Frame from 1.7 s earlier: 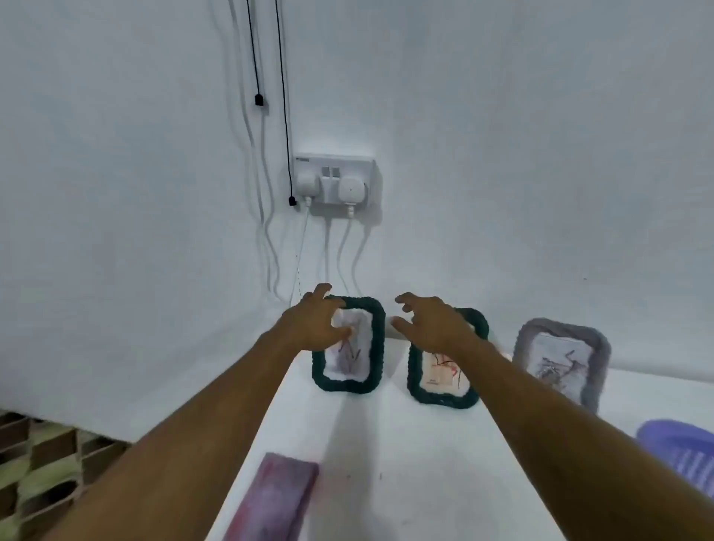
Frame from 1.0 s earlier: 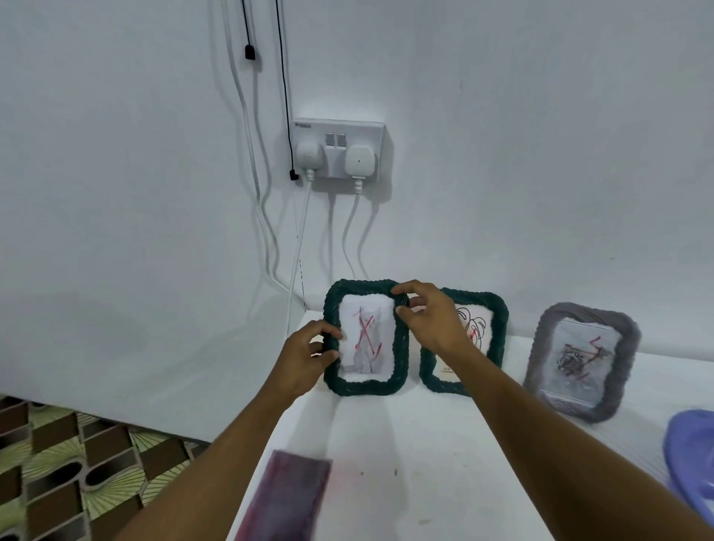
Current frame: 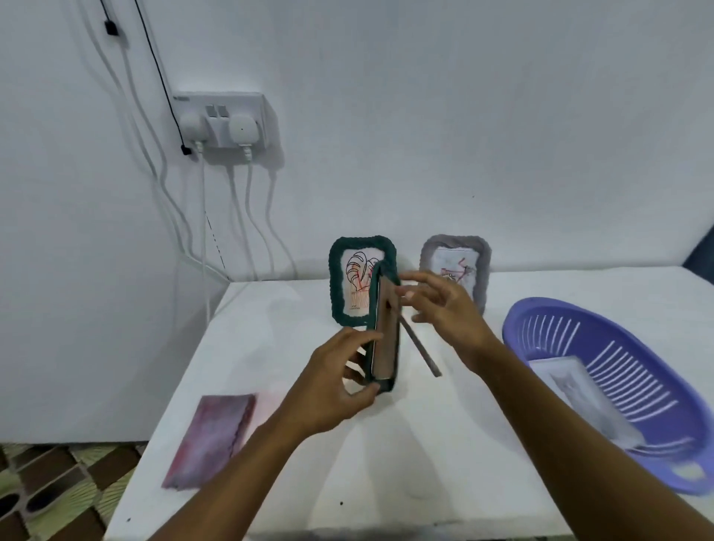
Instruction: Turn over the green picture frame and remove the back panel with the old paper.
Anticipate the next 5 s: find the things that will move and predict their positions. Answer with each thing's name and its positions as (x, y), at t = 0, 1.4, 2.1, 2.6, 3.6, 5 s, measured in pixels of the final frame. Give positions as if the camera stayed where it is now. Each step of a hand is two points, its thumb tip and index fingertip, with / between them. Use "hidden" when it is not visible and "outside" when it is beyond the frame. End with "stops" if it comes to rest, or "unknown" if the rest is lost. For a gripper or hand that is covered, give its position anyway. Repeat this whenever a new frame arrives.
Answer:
green picture frame: (382, 327) (395, 423) stops
brown cardboard back panel: (387, 328) (393, 420) (393, 420) (393, 420) (392, 422) (300, 421)
left hand: (383, 386)/(384, 336) (359, 375)/(354, 357) (362, 365)/(351, 345) (375, 484)/(369, 452) (375, 454)/(373, 426) (313, 424)/(301, 390)
right hand: (405, 292)/(397, 275) (415, 373)/(408, 352) (408, 367)/(408, 346) (430, 460)/(423, 444) (436, 464)/(427, 433) (431, 420)/(428, 405)

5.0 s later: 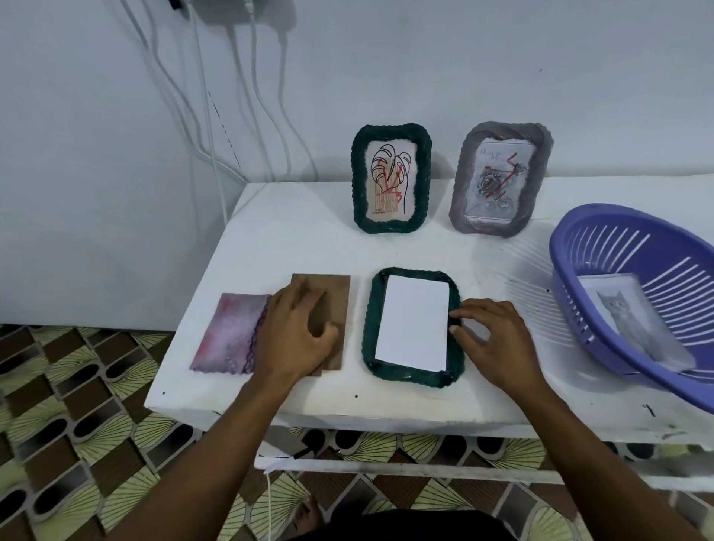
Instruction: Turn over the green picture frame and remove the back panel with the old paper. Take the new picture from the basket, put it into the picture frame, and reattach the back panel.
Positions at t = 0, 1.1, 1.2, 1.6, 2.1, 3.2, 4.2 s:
old paper picture: (413, 323) (391, 320) (386, 319) (434, 287) (548, 315) (548, 324) (548, 324)
grey cat picture: (631, 320) (631, 320) (631, 320) (631, 320) hidden (609, 321) (494, 244)
left hand: (330, 325)/(319, 292) (374, 314)/(369, 281) (370, 312)/(369, 279) (414, 288)/(422, 260) (520, 323)/(521, 284) (574, 283)/(564, 251) (476, 232)/(462, 199)
right hand: (453, 328)/(452, 314) (454, 326)/(450, 312) (453, 326)/(449, 312) (529, 278)/(527, 254) (606, 281)/(592, 254) (582, 316)/(587, 281) (530, 227)/(534, 188)

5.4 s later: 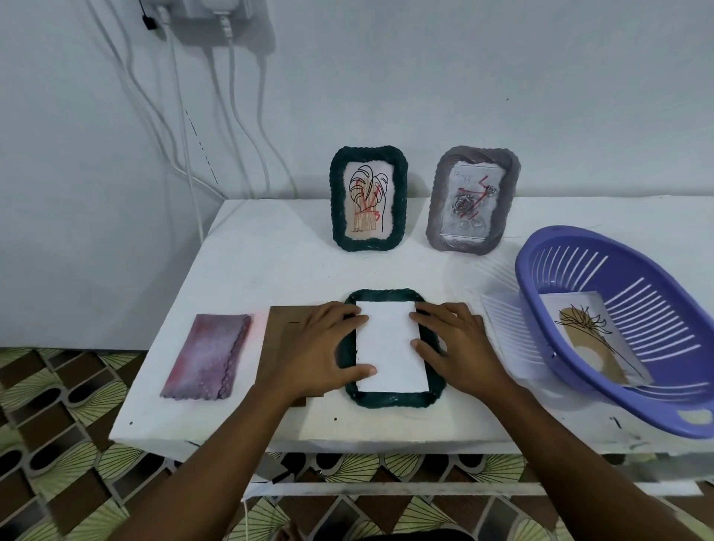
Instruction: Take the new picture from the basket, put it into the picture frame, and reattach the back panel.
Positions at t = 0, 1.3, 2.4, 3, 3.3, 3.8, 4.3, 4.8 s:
brown cardboard back panel: (288, 350) (294, 348) (305, 346) (389, 325) (391, 337) (390, 340) (392, 345) (391, 346)
left hand: (375, 365)/(366, 313) (328, 348)/(305, 311) (311, 346)/(292, 322) (366, 308)/(369, 291) (366, 327)/(371, 309) (366, 328)/(369, 311) (367, 333)/(364, 312) (368, 335)/(364, 317)
right hand: (415, 339)/(413, 314) (416, 334)/(418, 301) (417, 327)/(423, 295) (415, 304)/(410, 290) (414, 316)/(410, 304) (410, 318)/(407, 305) (415, 322)/(411, 311) (413, 329)/(413, 320)

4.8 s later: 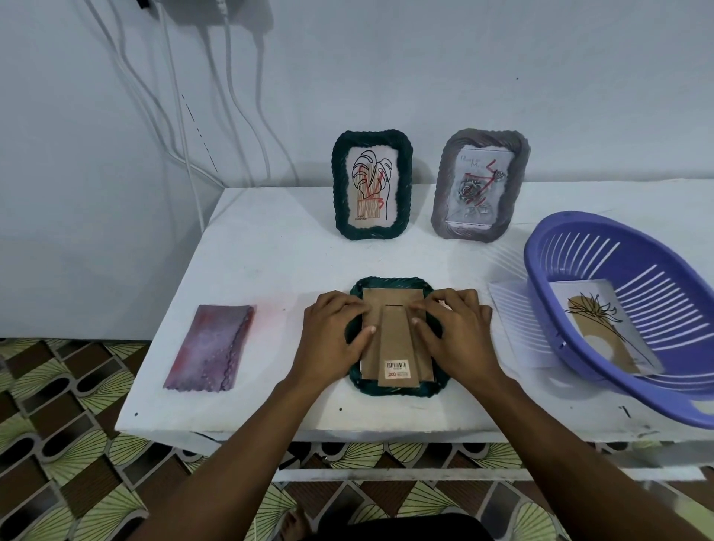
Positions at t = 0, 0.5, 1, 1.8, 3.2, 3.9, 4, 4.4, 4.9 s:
green picture frame: (396, 336) (397, 336) (398, 335) (396, 339) (334, 323) (282, 315) (313, 311) (370, 334) (371, 336)
brown cardboard back panel: (396, 336) (397, 336) (398, 336) (396, 338) (331, 320) hidden hidden hidden hidden
grey cat picture: hidden hidden hidden hidden hidden (290, 308) (318, 305) (373, 328) (374, 332)
folded purple cloth: (209, 347) (209, 347) (209, 347) (209, 347) (209, 347) (209, 347) (209, 347) (209, 347) (224, 338)
left hand: (373, 325)/(368, 306) (367, 302)/(363, 284) (370, 299)/(369, 286) (368, 385)/(369, 351) (391, 347)/(386, 324) (250, 310)/(262, 280) (277, 320)/(285, 286) (337, 346)/(338, 312) (240, 335)/(238, 310)
right hand: (419, 318)/(418, 309) (423, 300)/(422, 285) (419, 297)/(418, 283) (430, 390)/(423, 354) (437, 338)/(433, 315) (342, 322)/(336, 299) (354, 318)/(350, 294) (405, 338)/(404, 316) (408, 336)/(405, 318)

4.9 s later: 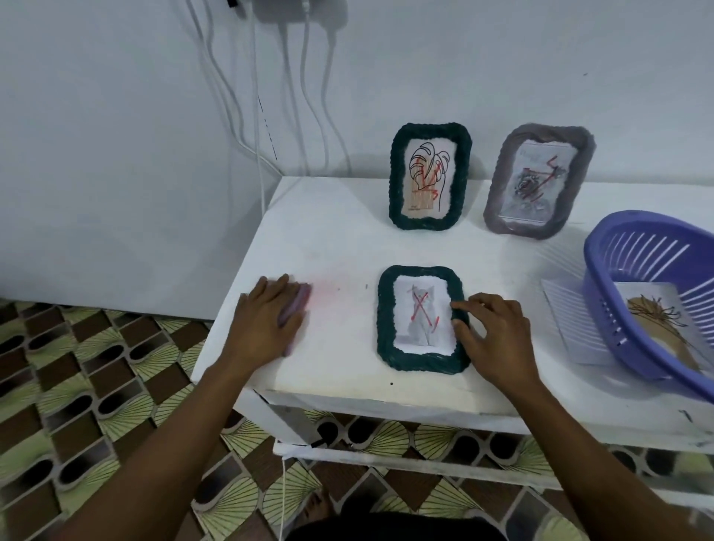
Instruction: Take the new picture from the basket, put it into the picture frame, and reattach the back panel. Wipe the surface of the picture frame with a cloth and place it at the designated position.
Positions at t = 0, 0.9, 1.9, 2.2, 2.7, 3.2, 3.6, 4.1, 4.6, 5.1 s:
green picture frame: (423, 319) (423, 320) (423, 319) (424, 319) (424, 320) (423, 320) (425, 320) (384, 235) (332, 177) (325, 180)
grey cat picture: (423, 317) (423, 317) (423, 317) (423, 317) (423, 317) (423, 317) (425, 317) (384, 236) (333, 180) (326, 182)
folded purple cloth: (281, 312) (408, 337) (418, 318) (393, 340) (297, 311) (285, 313) stops
left hand: (301, 308)/(297, 287) (407, 347)/(425, 329) (414, 321)/(430, 315) (394, 333)/(407, 319) (315, 318)/(306, 283) (350, 327)/(334, 280) (407, 328)/(402, 296) (356, 246)/(368, 219) (308, 196)/(320, 159) (306, 198)/(314, 166)
right hand: (458, 322)/(456, 305) (457, 322)/(454, 307) (472, 320)/(453, 305) (472, 320)/(453, 306) (468, 321)/(454, 306) (460, 321)/(453, 305) (450, 327)/(453, 301) (418, 237)/(418, 213) (362, 187)/(356, 165) (354, 191)/(349, 170)

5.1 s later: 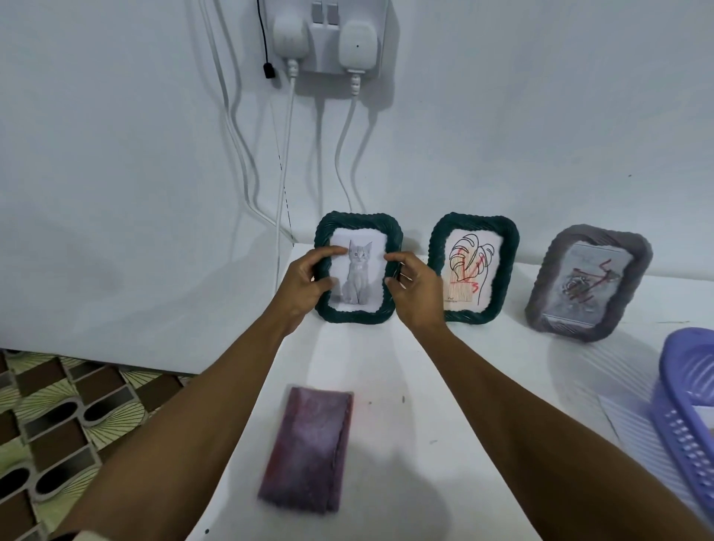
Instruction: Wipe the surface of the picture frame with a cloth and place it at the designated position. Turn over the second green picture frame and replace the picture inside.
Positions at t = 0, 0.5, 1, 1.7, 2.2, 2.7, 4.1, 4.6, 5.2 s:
green picture frame with plant drawing: (472, 269) (472, 268) (480, 291) (511, 379) (504, 429) (498, 462) (495, 458) (499, 462) (501, 464)
left hand: (333, 287)/(347, 254) (449, 303)/(453, 273) (452, 316)/(459, 287) (539, 463)/(555, 407) (481, 492)/(476, 425) (476, 502)/(450, 426) (469, 474)/(465, 439) outside/(472, 517) outside/(477, 521)
right hand: (389, 281)/(385, 259) (508, 257)/(513, 236) (536, 275)/(537, 253) (559, 350)/(551, 317) (529, 479)/(525, 436) (532, 482)/(533, 432) (544, 458)/(535, 438) outside/(553, 533) outside

